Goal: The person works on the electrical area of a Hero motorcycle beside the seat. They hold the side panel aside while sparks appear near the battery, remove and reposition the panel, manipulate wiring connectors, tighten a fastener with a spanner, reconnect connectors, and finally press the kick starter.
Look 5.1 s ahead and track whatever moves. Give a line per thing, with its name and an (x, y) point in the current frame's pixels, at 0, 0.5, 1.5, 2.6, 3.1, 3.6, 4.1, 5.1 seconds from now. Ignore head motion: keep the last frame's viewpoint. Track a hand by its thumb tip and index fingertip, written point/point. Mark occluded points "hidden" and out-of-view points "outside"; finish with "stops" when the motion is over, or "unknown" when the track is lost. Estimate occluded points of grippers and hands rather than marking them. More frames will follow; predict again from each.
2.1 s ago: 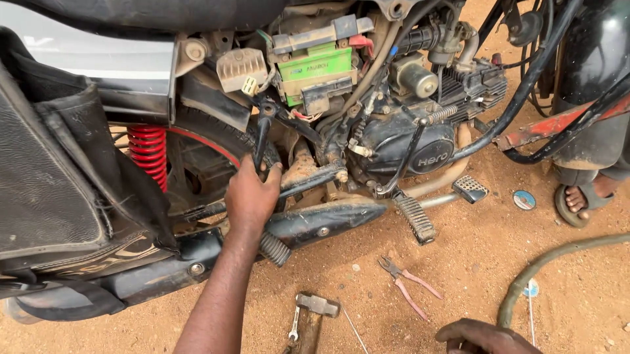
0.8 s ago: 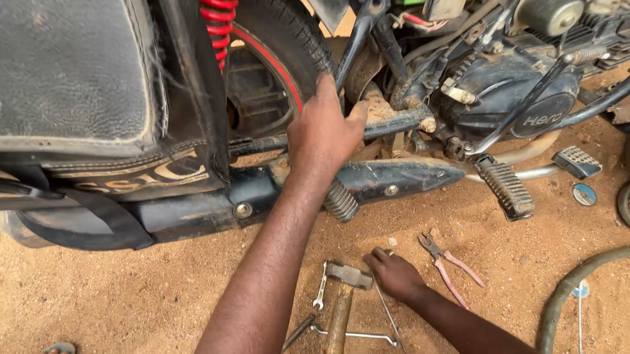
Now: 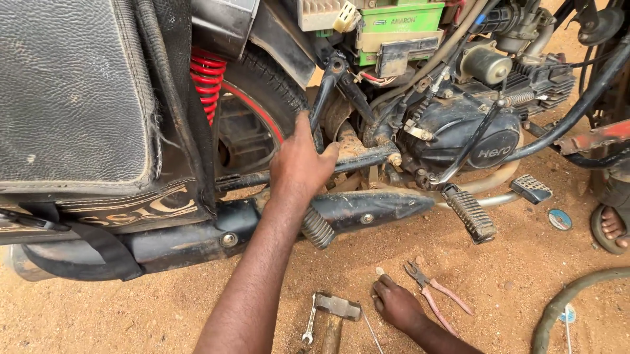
small metal bolt: hidden hidden (365, 94) (381, 118) (348, 66) (340, 62) (349, 93) (368, 158)
black metal footrest bracket: (320, 101) (330, 96) (332, 98) (329, 91) (326, 91) (327, 96) (326, 95) (313, 115)
left hand: (334, 147)/(300, 112) (342, 153)/(313, 104) (341, 147)/(314, 114) (338, 142)/(309, 106) (334, 138)/(310, 110) (333, 145)/(310, 113) (329, 142)/(314, 113) (361, 166)/(366, 143)
right hand: (376, 297)/(376, 287) (367, 303)/(366, 291) (365, 106)/(373, 89) (382, 129)/(391, 113) (355, 75)/(360, 65) (347, 70)/(351, 65) (140, 342)/(135, 329) (370, 157)/(371, 144)

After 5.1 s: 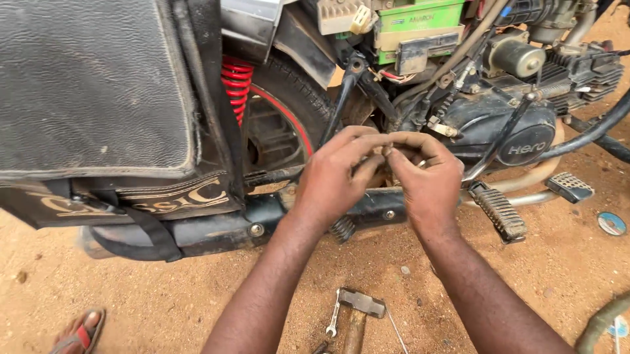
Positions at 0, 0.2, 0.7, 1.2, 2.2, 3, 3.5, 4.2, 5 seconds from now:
small metal bolt: (387, 150) (391, 158) (382, 160) (359, 183) (354, 198) (382, 143) (361, 63) (362, 64) hidden
black metal footrest bracket: (338, 110) (338, 110) (340, 112) (337, 106) (338, 104) (342, 101) (341, 94) (340, 94) (337, 91)
left hand: (380, 157)/(385, 135) (382, 163)/(387, 144) (331, 139)/(307, 115) (337, 161)/(320, 116) (354, 132)/(336, 113) (352, 137)/(328, 103) (348, 137)/(326, 102) (341, 142)/(324, 102) (336, 142)/(322, 100)
right hand: (389, 150)/(391, 138) (393, 156)/(394, 146) (392, 164)/(393, 156) (364, 188)/(365, 179) (356, 204)/(356, 195) (380, 151)/(382, 139) (361, 70)/(363, 59) (348, 67)/(358, 65) (348, 65)/(363, 65)

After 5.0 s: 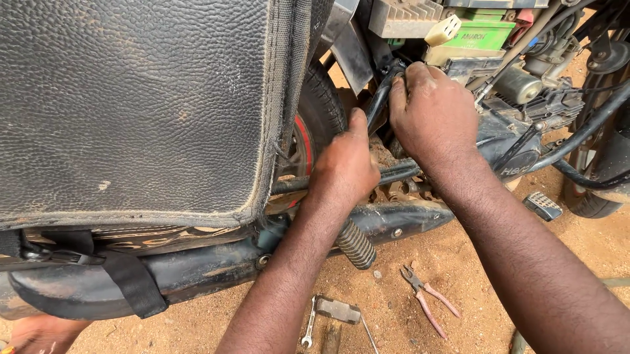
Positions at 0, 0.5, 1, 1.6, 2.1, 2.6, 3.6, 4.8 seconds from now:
small metal bolt: hidden hidden hidden (403, 86) (403, 86) (403, 86) (419, 73) (416, 70)
silver open-ended spanner: (310, 324) (310, 324) (310, 324) (310, 324) (321, 332) (335, 344) (449, 64) (445, 78)
left hand: (366, 161)/(352, 112) (364, 159)/(347, 114) (365, 153)/(352, 119) (369, 156)/(352, 123) (375, 159)/(356, 130) (378, 150)/(357, 124) (386, 133)/(365, 109) (383, 158)/(360, 105)
right hand: (397, 80)/(411, 82) (396, 87)/(415, 83) (404, 82)/(418, 100) outside (306, 342)/(307, 327) outside (478, 54)/(467, 49) (470, 79)/(468, 76)

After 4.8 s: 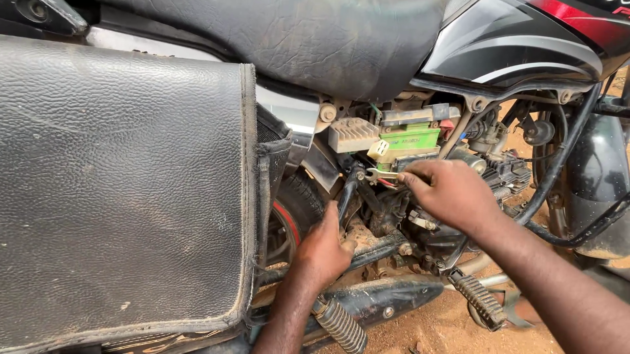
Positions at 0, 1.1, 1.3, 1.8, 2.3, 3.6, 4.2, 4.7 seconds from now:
silver open-ended spanner: (390, 175) (386, 206) (390, 186) (384, 168) (380, 160) (392, 189) (381, 177) (393, 193)
left hand: (351, 245)/(327, 201) (356, 254)/(338, 205) (363, 237)/(329, 206) (357, 238)/(331, 197) (356, 239)/(328, 194) (349, 227)/(331, 209) (346, 224)/(330, 206) (340, 213)/(331, 209)
right hand: (405, 178)/(406, 173) (389, 215)/(386, 241) (400, 190)/(404, 186) (396, 166)/(403, 157) (384, 156)/(390, 139) (409, 193)/(405, 192) (389, 178)/(396, 177) (407, 197)/(409, 212)

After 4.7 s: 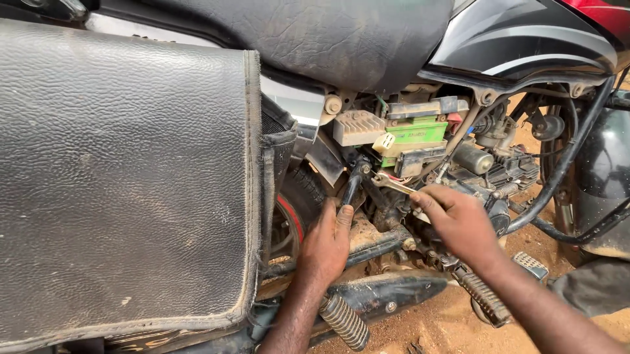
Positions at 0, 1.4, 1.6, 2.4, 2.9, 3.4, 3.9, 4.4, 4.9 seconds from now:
small metal bolt: (365, 168) (365, 168) (365, 168) (367, 171) (368, 169) (367, 164) (362, 167) (363, 181) (366, 168)
silver open-ended spanner: (401, 187) (415, 189) (423, 180) (393, 159) (397, 157) (393, 150) (383, 163) (364, 195) (384, 172)
left hand: (346, 209)/(336, 204) (340, 232)/(348, 230) (344, 220)/(344, 203) (356, 224)/(340, 224) (358, 220)/(340, 219) (359, 221)/(341, 220) (358, 222)/(340, 222) (345, 214)/(339, 220) (341, 211)/(339, 212)
right hand: (416, 192)/(418, 207) (433, 206)/(422, 217) (446, 191)/(433, 190) (412, 155)/(404, 150) (419, 153)/(414, 146) (417, 141)/(408, 137) (391, 170)/(413, 169) (366, 197)/(355, 218) (391, 172)/(401, 169)

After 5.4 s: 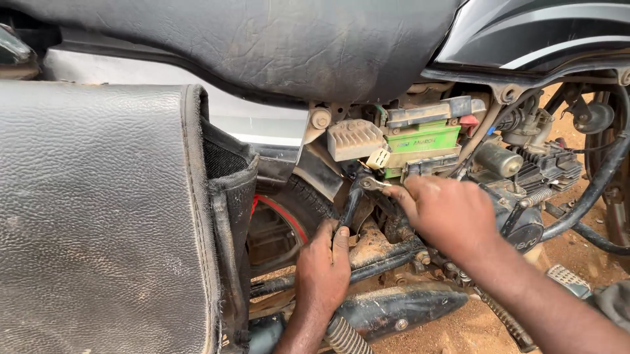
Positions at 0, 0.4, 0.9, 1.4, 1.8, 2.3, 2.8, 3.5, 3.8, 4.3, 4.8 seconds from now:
silver open-ended spanner: (385, 187) (393, 203) (387, 173) (376, 178) (374, 183) (382, 182) (382, 187) (383, 211) (372, 208) (367, 209) (374, 213)
black metal footrest bracket: (349, 208) (348, 210) (351, 206) (345, 205) (344, 207) (343, 212) (341, 212) (341, 213) (339, 213) (339, 215) (343, 224)
left hand: (342, 227)/(340, 227) (331, 223)/(339, 227) (337, 224)/(338, 224) (338, 229)/(334, 222) (335, 229)/(332, 223) (337, 234)/(329, 225) (335, 236)/(331, 230) (334, 234)/(328, 229) (332, 233)/(331, 227) (335, 234)/(329, 231) (329, 231)/(321, 226)
right hand: (389, 193)/(412, 199) (404, 208)/(398, 238) (402, 171)/(418, 167) (382, 190)/(404, 179) (382, 174)/(406, 171) (383, 189)/(407, 177) (376, 189)/(404, 204) (387, 220)/(397, 230) (373, 214)/(379, 236) (370, 207)/(365, 235) (363, 213)/(330, 216)

